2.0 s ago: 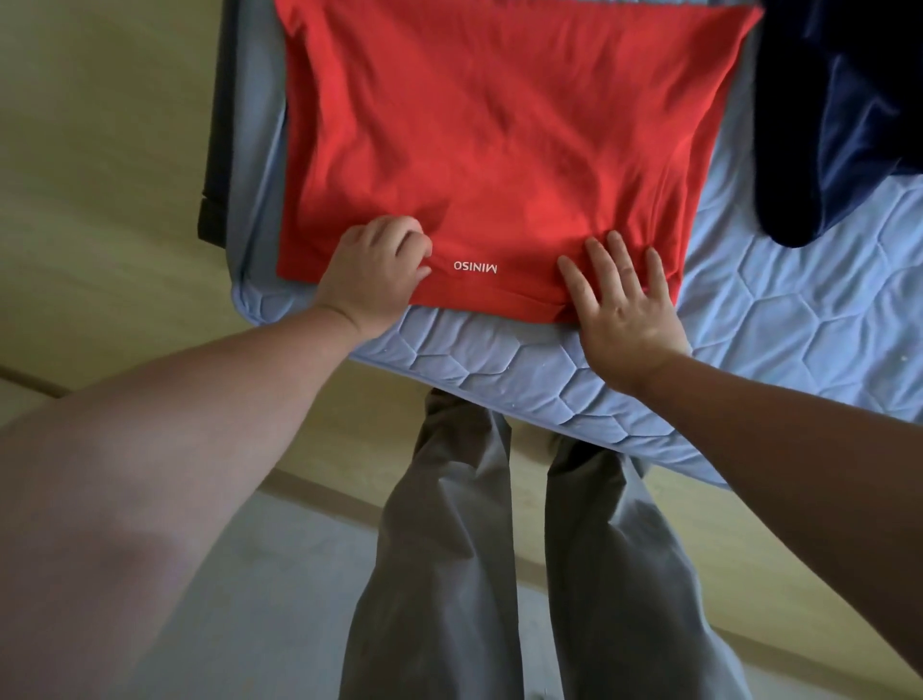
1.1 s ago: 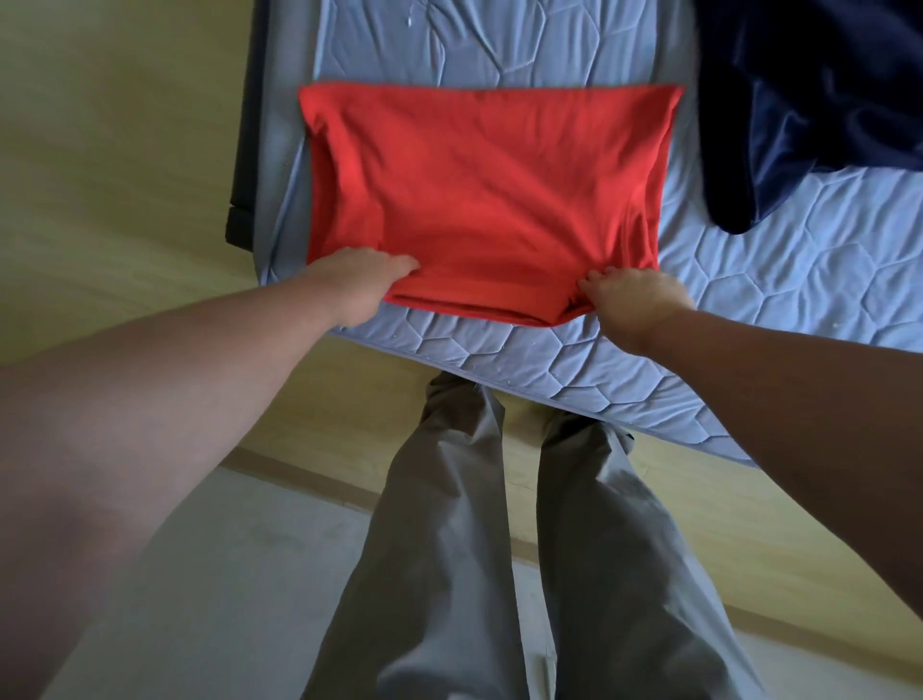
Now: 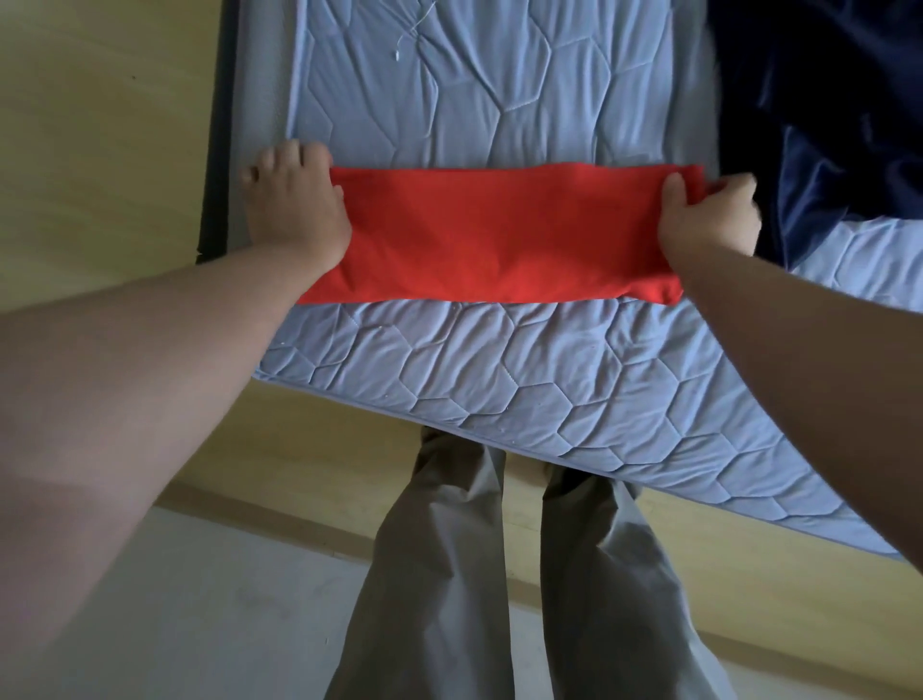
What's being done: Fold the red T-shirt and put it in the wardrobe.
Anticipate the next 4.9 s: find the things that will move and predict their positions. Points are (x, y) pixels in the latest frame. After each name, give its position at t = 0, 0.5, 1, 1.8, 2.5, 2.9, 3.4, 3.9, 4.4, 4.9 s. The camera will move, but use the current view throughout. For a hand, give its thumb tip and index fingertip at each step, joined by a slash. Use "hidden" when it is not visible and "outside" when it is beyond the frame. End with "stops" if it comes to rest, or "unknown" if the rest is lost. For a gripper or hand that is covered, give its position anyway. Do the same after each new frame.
red T-shirt: (498, 234) (487, 233) (482, 218) (450, 226) (359, 231) (384, 222) hidden hidden hidden hidden
left hand: (329, 186)/(320, 168) (284, 212)/(286, 238) (263, 176)/(256, 191) (524, 235)/(499, 181) (313, 219)/(314, 219) (324, 195)/(326, 223) unknown
right hand: (675, 178)/(710, 192) (672, 174)/(664, 220) (692, 187)/(682, 209) (615, 145)/(607, 175) (375, 194)/(403, 186) (450, 175)/(472, 220) unknown

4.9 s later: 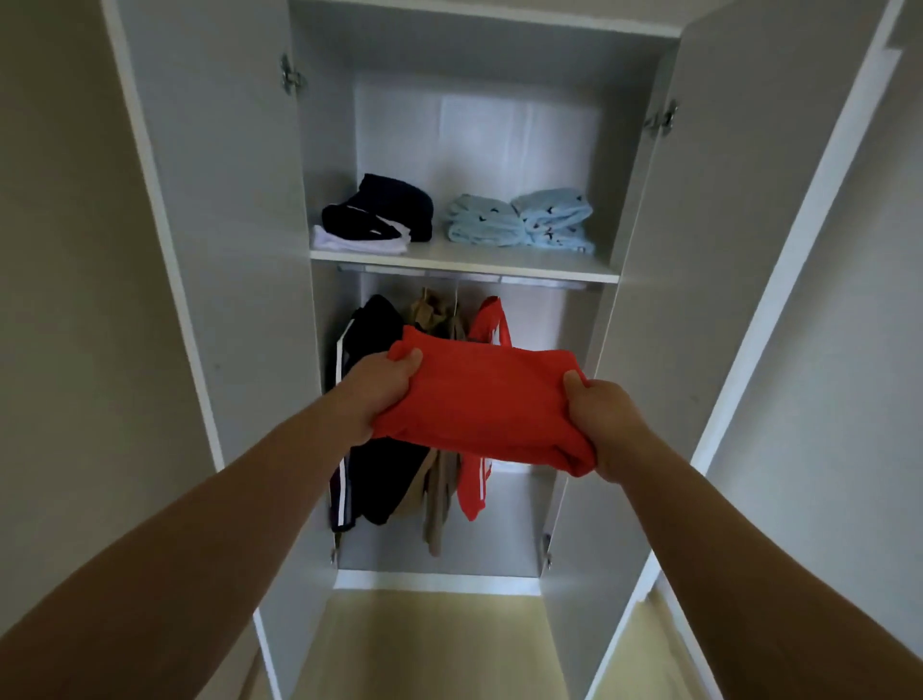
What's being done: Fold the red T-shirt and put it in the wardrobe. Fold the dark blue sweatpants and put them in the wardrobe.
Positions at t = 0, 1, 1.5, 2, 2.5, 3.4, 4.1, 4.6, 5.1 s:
red T-shirt: (487, 401) (465, 226) (461, 247) (461, 241) (461, 229) hidden hidden hidden hidden
left hand: (422, 346)/(424, 359) (437, 206)/(429, 220) (456, 236)/(443, 232) (454, 232)/(442, 225) (528, 261)/(536, 262) unknown
right hand: (571, 367)/(562, 392) (503, 221)/(501, 229) (476, 243)/(474, 247) (479, 235)/(477, 242) (543, 272)/(554, 269) unknown

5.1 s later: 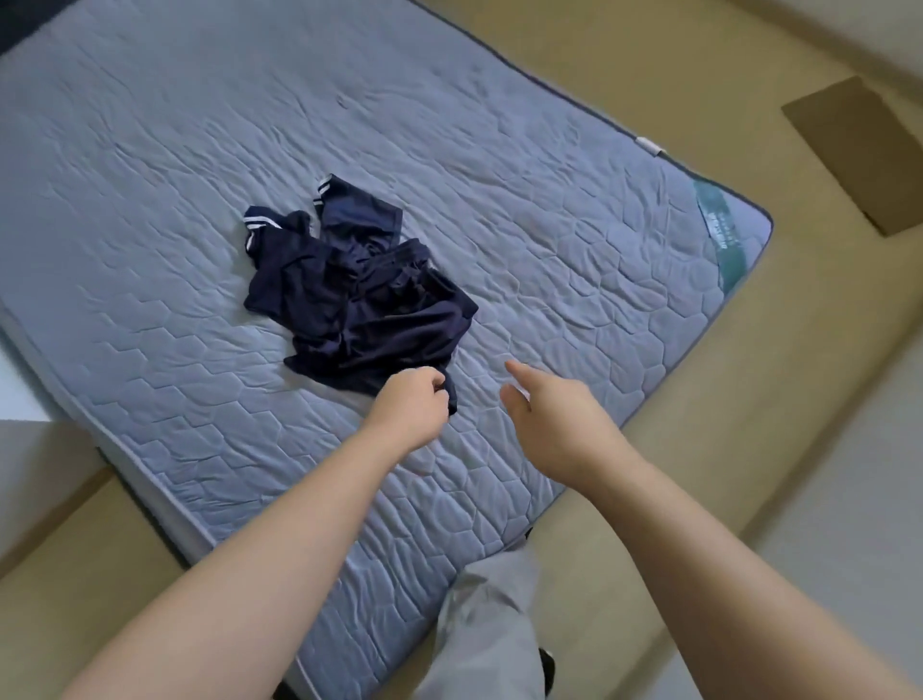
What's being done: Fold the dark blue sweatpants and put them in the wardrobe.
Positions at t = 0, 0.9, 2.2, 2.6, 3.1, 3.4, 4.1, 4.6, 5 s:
dark blue sweatpants with white side stripes: (382, 310) (383, 298) (66, 121) outside (106, 7) outside outside outside hidden
left hand: (439, 390)/(441, 379) (453, 336)/(451, 331) unknown
right hand: (509, 382)/(510, 357) (493, 366)/(497, 362) unknown

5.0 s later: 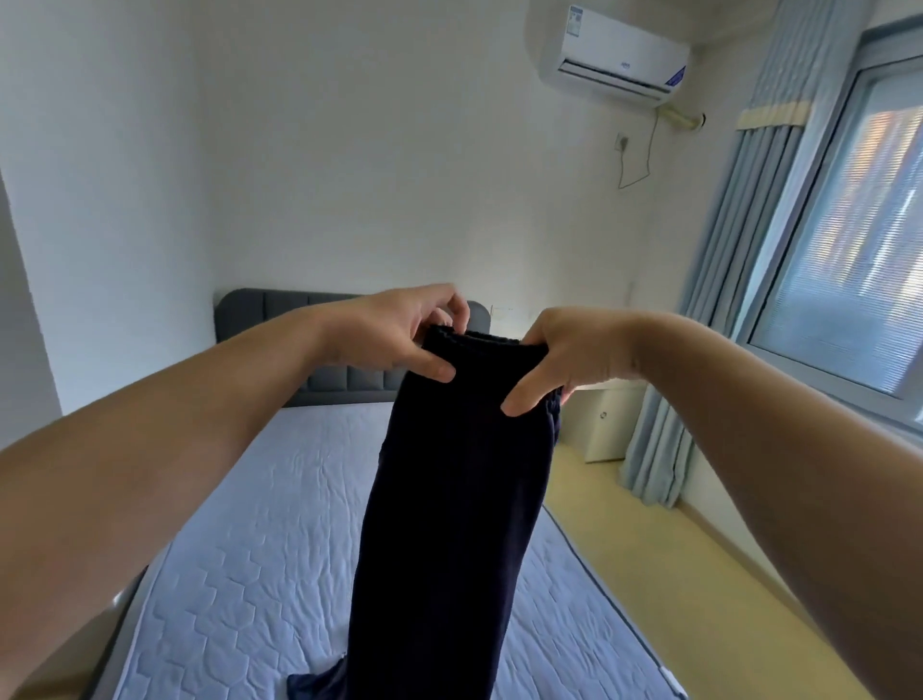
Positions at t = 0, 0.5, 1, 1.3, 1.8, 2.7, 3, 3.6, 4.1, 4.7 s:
dark blue sweatpants with white side stripes: (447, 527) (523, 534) (639, 560) (704, 515) (559, 638) outside outside outside outside outside
left hand: (449, 374)/(465, 336) (534, 370)/(537, 370) (667, 413)/(681, 403) (711, 407)/(729, 385) (523, 608)/(558, 611) outside outside outside outside outside
right hand: (505, 412)/(511, 398) (596, 414)/(616, 399) (745, 431)/(742, 421) (795, 435)/(796, 407) (584, 676)/(592, 664) outside outside outside outside outside

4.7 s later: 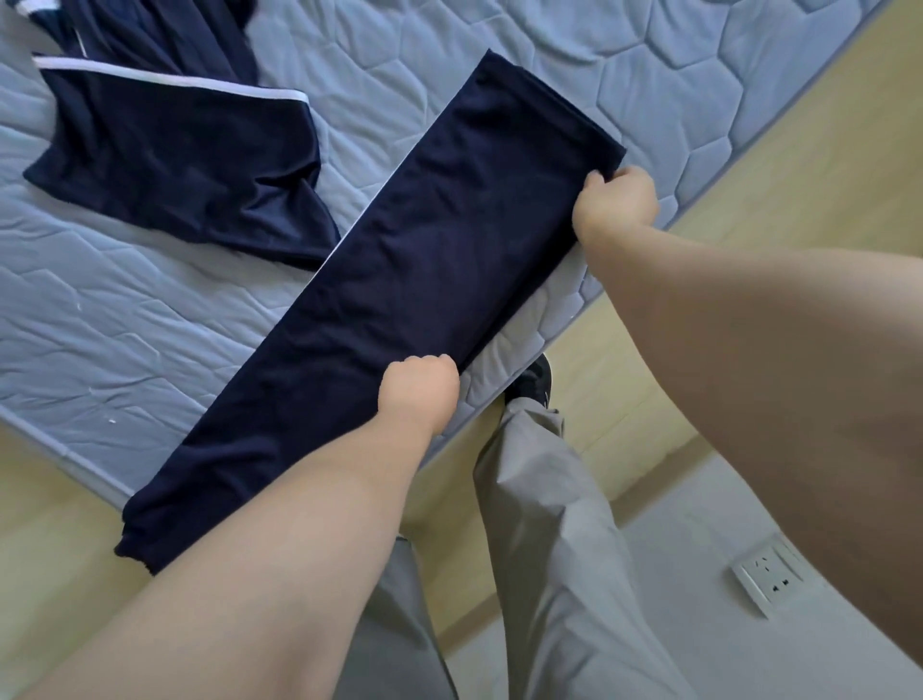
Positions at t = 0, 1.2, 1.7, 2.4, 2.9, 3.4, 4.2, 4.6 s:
dark blue sweatpants with white side stripes: (397, 296) (367, 373) (260, 440) (189, 534) (218, 500) (233, 492) (292, 411) (301, 404)
left hand: (420, 391)/(434, 379) (392, 205)/(411, 230) (200, 419)/(212, 439) (116, 560)/(113, 571) (140, 540)/(163, 543) (123, 551)/(141, 560) (191, 482)/(159, 491) (286, 423)/(259, 388)
right hand: (599, 171)/(596, 181) (410, 298)/(392, 263) (274, 519)/(261, 502) (140, 637)/(147, 607) (213, 476)/(216, 460) (262, 374)/(324, 363) (351, 280)/(386, 279) (354, 300)/(393, 308)

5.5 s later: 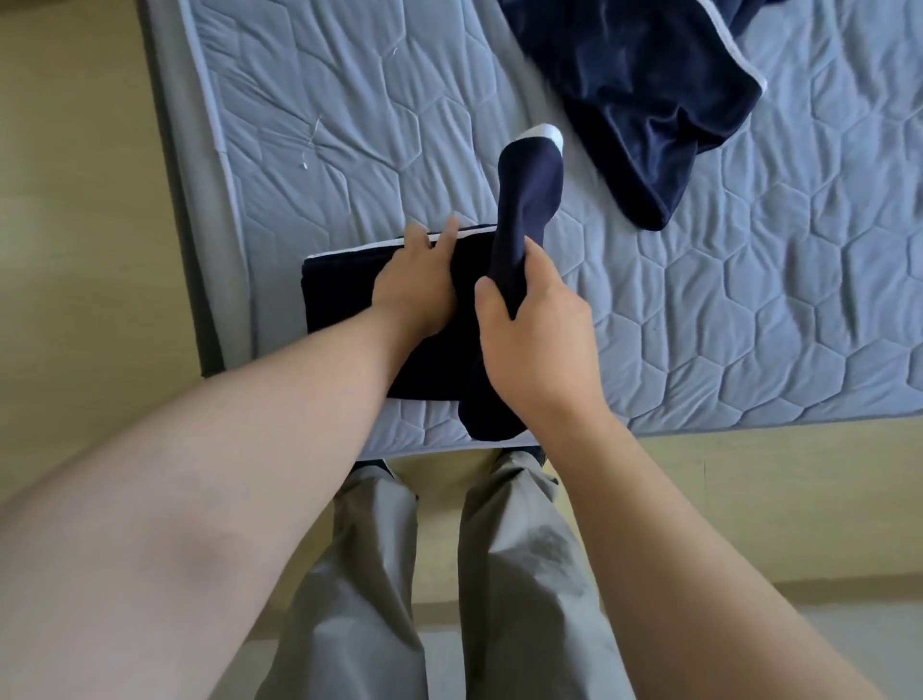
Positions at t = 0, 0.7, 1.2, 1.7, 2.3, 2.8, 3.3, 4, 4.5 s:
dark blue sweatpants with white side stripes: (461, 318) (384, 301) (377, 314) (391, 315) outside hidden hidden hidden hidden
left hand: (451, 281)/(447, 216) (280, 249)/(324, 274) (319, 302)/(316, 308) (337, 286)/(347, 312) outside unknown
right hand: (489, 277)/(498, 257) (301, 325)/(327, 267) (375, 349)/(384, 324) (444, 304)/(465, 337) (142, 304)/(250, 322) unknown

